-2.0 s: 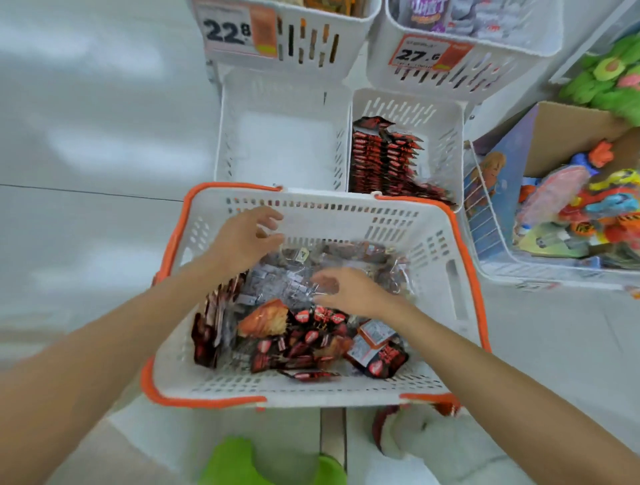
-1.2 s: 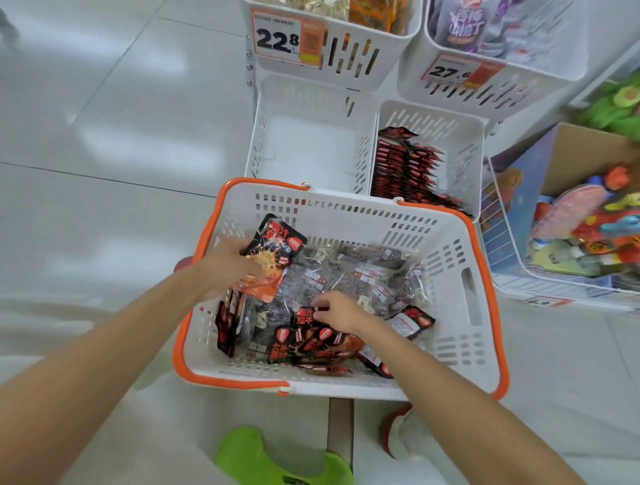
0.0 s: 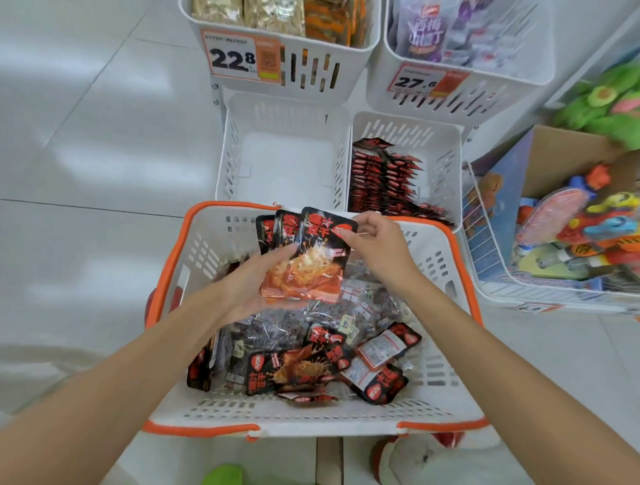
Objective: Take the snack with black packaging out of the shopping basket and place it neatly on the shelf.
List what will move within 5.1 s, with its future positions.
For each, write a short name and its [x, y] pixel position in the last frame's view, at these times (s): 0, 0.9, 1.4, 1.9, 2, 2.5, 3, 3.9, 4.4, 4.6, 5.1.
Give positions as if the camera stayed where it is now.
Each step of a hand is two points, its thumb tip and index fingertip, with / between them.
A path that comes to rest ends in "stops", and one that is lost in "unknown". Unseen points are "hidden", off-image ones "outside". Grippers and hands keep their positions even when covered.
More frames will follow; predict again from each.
black and orange snack packets: [310, 256] [454, 169] [443, 184] [432, 189] [429, 190] [427, 191] [425, 193] hidden hidden hidden hidden
black and orange snack packets: hidden hidden hidden hidden hidden hidden hidden [309, 363] [309, 363] [316, 359] [252, 259]
left hand: [301, 258]/[300, 262] [413, 190]/[406, 158] [408, 194]/[411, 173] [407, 195]/[411, 173] [407, 194]/[411, 172] [407, 195]/[410, 172] [407, 195]/[410, 172] [292, 263]/[298, 258] [283, 304]/[290, 294] [279, 311]/[284, 297] [263, 270]/[258, 268]
right hand: [340, 232]/[343, 232] [456, 182]/[461, 160] [453, 191]/[452, 176] [428, 201]/[438, 187] [426, 202]/[435, 189] [433, 194]/[422, 182] [421, 212]/[415, 189] [332, 291]/[334, 281] [324, 342]/[325, 302] [331, 345]/[333, 338] [281, 342]/[286, 298]

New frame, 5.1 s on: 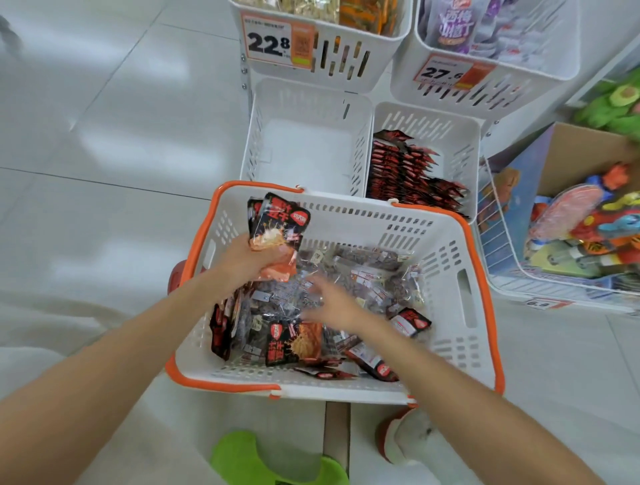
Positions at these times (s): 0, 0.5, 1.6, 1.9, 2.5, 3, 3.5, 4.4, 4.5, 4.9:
black and orange snack packets: [277, 236] [275, 250] [390, 202] [436, 185] [485, 144] [449, 170] [446, 165] [446, 170] [448, 165] hidden
left hand: [287, 247]/[282, 246] [282, 262]/[276, 244] [395, 232]/[389, 212] [435, 211]/[434, 197] [438, 172]/[441, 148] [427, 170]/[434, 149] [426, 170]/[434, 149] [424, 171]/[434, 149] [420, 169]/[432, 148] [363, 202]/[371, 195]
right hand: [298, 318]/[303, 278] [295, 334]/[296, 324] [395, 196]/[410, 175] [442, 184]/[466, 130] [490, 154]/[487, 140] [449, 178]/[447, 164] [442, 169]/[438, 162] [434, 178]/[433, 160] [438, 170]/[442, 158] [401, 205]/[406, 195]

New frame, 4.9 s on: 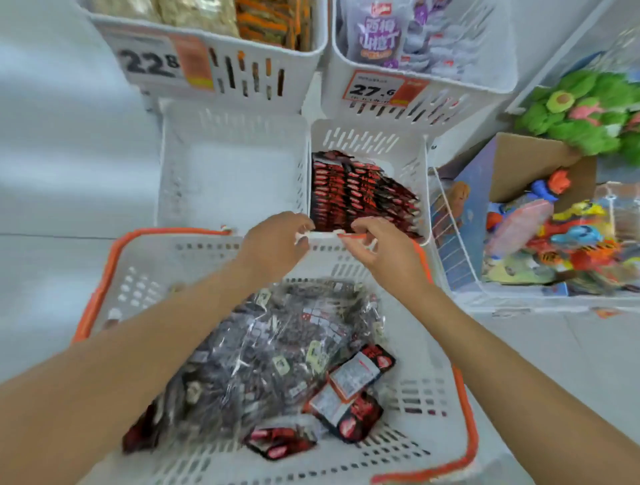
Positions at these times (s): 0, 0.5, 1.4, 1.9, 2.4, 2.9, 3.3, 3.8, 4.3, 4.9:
black and orange snack packets: hidden [173, 332] [204, 302] [259, 250] [389, 193] [412, 167] [400, 168] [391, 168] [388, 168] [394, 168]
left hand: [302, 238]/[311, 229] [81, 322]/[96, 307] [144, 309]/[135, 270] [272, 277]/[250, 235] [379, 222]/[380, 188] [371, 202]/[366, 154] [371, 201]/[364, 157] [371, 198]/[364, 159] [372, 198]/[362, 157] [301, 251]/[299, 230]
right hand: [345, 240]/[351, 226] [139, 377]/[185, 331] [224, 277]/[216, 276] [270, 230]/[275, 205] [397, 202]/[395, 187] [419, 172]/[422, 157] [394, 175]/[396, 145] [387, 174]/[385, 164] [376, 175]/[378, 154] [319, 240]/[323, 217]

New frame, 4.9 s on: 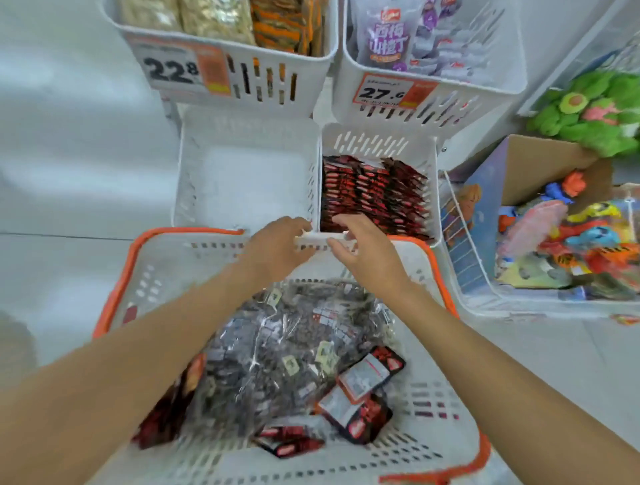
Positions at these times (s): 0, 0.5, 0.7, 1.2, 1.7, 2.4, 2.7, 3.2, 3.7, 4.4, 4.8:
black and orange snack packets: [370, 373] [364, 372] [356, 352] [281, 340] [295, 342] [315, 312] [340, 278] [383, 218] [394, 193] [370, 161] [364, 155]
left hand: [312, 250]/[309, 230] [232, 343]/[229, 314] [294, 348]/[291, 307] [277, 360]/[282, 336] [300, 347]/[295, 331] [327, 309]/[313, 284] [361, 301]/[356, 256] [394, 219]/[391, 203] [384, 203]/[387, 173] [342, 179]/[341, 150] [341, 178]/[339, 151]
right hand: [329, 239]/[333, 216] [394, 385]/[374, 370] [372, 340]/[362, 336] [364, 404]/[353, 396] [357, 375]/[336, 334] [341, 283]/[337, 286] [346, 274]/[353, 234] [399, 208]/[403, 185] [401, 198]/[397, 184] [365, 171]/[378, 142] [359, 163]/[371, 143]

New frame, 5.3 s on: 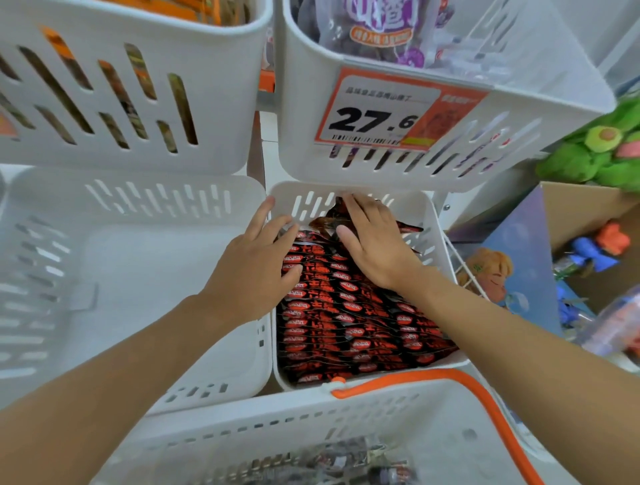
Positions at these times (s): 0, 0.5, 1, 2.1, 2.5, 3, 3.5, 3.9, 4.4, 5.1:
black and orange snack packets: [338, 216] [354, 207] stops
black and orange snack packets: hidden hidden hidden outside outside hidden outside [247, 421] [348, 268] [321, 305]
left hand: [299, 263]/[294, 220] [293, 297]/[285, 255] outside outside outside unknown
right hand: [341, 227]/[348, 196] [359, 291]/[359, 261] outside outside unknown

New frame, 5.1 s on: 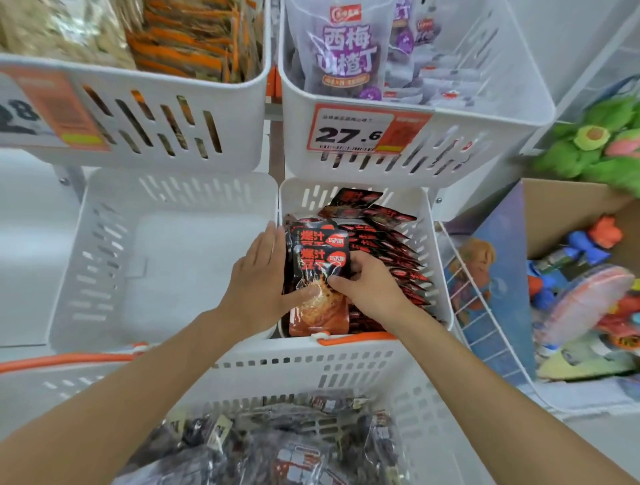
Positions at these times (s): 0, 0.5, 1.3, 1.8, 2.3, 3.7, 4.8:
black and orange snack packets: [319, 280] [315, 276] [315, 263] stops
black and orange snack packets: outside outside outside outside outside [331, 287] [367, 280]
left hand: [317, 286]/[278, 225] [313, 281]/[284, 226] [220, 331]/[221, 290] outside outside [325, 367]/[333, 287] [333, 299]/[343, 265]
right hand: [329, 276]/[331, 264] [323, 280]/[336, 246] [285, 339]/[285, 295] outside outside [337, 307]/[331, 298] [368, 297]/[386, 260]

